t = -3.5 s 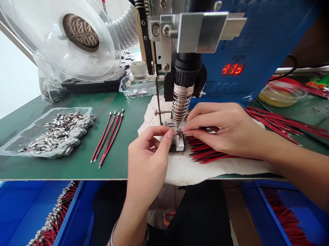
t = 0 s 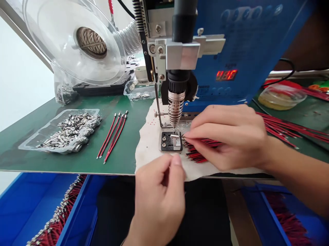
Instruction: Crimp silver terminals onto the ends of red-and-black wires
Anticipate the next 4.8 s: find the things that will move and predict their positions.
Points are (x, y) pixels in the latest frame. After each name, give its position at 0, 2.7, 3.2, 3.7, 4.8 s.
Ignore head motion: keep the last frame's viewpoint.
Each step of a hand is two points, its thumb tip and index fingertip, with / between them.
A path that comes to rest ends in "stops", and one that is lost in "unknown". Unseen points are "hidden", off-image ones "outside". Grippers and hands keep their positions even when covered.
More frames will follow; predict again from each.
red-and-black wire: (205, 142) (124, 139) stops
red-and-black wire: hidden (209, 134) (205, 130) (200, 130) (200, 131)
silver terminal: (174, 136) (129, 117) stops
silver terminal: hidden hidden (138, 128) (169, 130) (173, 132)
left hand: (177, 155)/(180, 179) (71, 133)/(73, 133) (135, 131)/(136, 130) (169, 126)/(167, 129) (171, 130)/(170, 130)
right hand: (193, 140)/(192, 145) (194, 134)/(191, 137) (185, 133)/(185, 133) (183, 134)/(180, 139) (184, 133)/(184, 137)

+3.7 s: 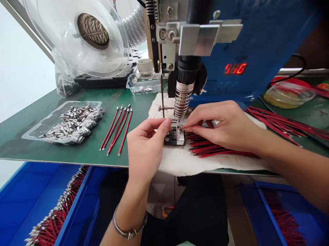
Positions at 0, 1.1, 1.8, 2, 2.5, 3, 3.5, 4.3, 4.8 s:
left hand: (173, 120)/(170, 123) (176, 124)/(174, 125) stops

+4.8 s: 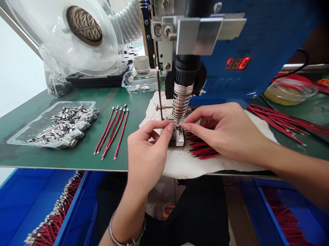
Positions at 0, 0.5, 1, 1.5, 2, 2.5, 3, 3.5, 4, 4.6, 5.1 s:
left hand: (175, 125)/(174, 127) (175, 125)/(174, 128) (175, 125)/(174, 127) (174, 125)/(173, 127) (173, 126)/(172, 127) (174, 124)/(172, 130) (173, 126)/(172, 130) (173, 124)/(170, 128) (159, 118)/(165, 137) (160, 118)/(166, 138) (161, 120)/(165, 140)
right hand: (183, 126)/(183, 131) (183, 127)/(184, 131) (183, 127)/(184, 131) (182, 126)/(184, 131) (188, 128)/(184, 130) (186, 127)/(183, 131) (188, 128)/(182, 131) stops

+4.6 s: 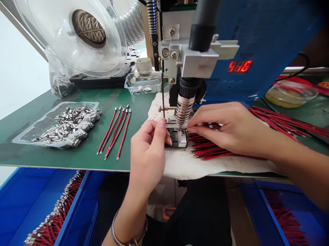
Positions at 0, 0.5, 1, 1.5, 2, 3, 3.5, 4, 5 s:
red-and-black wire: (208, 126) (208, 126) (208, 126) (210, 126) (202, 152) (123, 134) stops
silver terminal: (176, 129) (177, 130) (176, 129) (180, 128) hidden (133, 110) stops
left hand: (164, 119)/(169, 139) (164, 121)/(168, 141) (165, 121)/(169, 140) (161, 122)/(172, 140) (199, 153)/(204, 166) (118, 109)/(126, 105) (109, 101)/(116, 102) (86, 124)/(75, 122) (141, 116)/(140, 114)
right hand: (192, 129)/(187, 133) (192, 129)/(188, 133) (193, 129)/(188, 135) (195, 131)/(193, 135) (202, 152)/(197, 153) (204, 136)/(201, 139) (204, 135)/(201, 138) (205, 134)/(202, 138) (200, 132)/(197, 135)

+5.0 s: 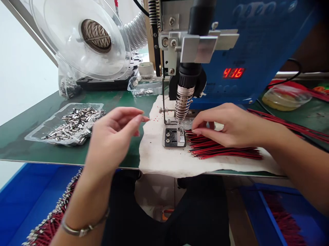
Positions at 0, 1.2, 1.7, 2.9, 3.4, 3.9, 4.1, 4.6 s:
silver terminal: (145, 118) (178, 126) stops
left hand: (144, 117)/(143, 115) (176, 126)/(176, 127) (176, 126)/(175, 127) stops
right hand: (198, 132)/(195, 134) (188, 129)/(187, 132) (186, 128)/(188, 133) (185, 129)/(187, 133) (185, 128)/(187, 133) (186, 128)/(187, 133) (185, 129)/(187, 134) (189, 129)/(187, 132)

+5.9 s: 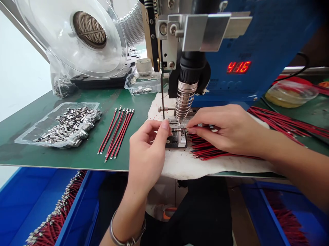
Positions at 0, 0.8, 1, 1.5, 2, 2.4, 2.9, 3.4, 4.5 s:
red-and-black wire: (208, 127) (207, 127) (208, 127) (208, 126) (208, 126) (203, 150) (144, 147) (132, 139) (126, 137)
silver terminal: (176, 129) (176, 129) (176, 129) (176, 129) (179, 128) (178, 147) (139, 111) (142, 114) (135, 113)
left hand: (170, 120)/(170, 134) (169, 122)/(170, 136) (168, 122)/(171, 136) (169, 122)/(170, 137) (159, 123)/(164, 138) (213, 159)/(213, 176) (147, 139)/(143, 149) (136, 129)/(127, 143) unknown
right hand: (193, 130)/(188, 135) (193, 130)/(188, 133) (193, 130)/(188, 133) (193, 130)/(187, 132) (196, 130)/(192, 133) (201, 152)/(202, 157) (202, 132)/(197, 137) (200, 133)/(197, 139) (190, 127)/(188, 128)

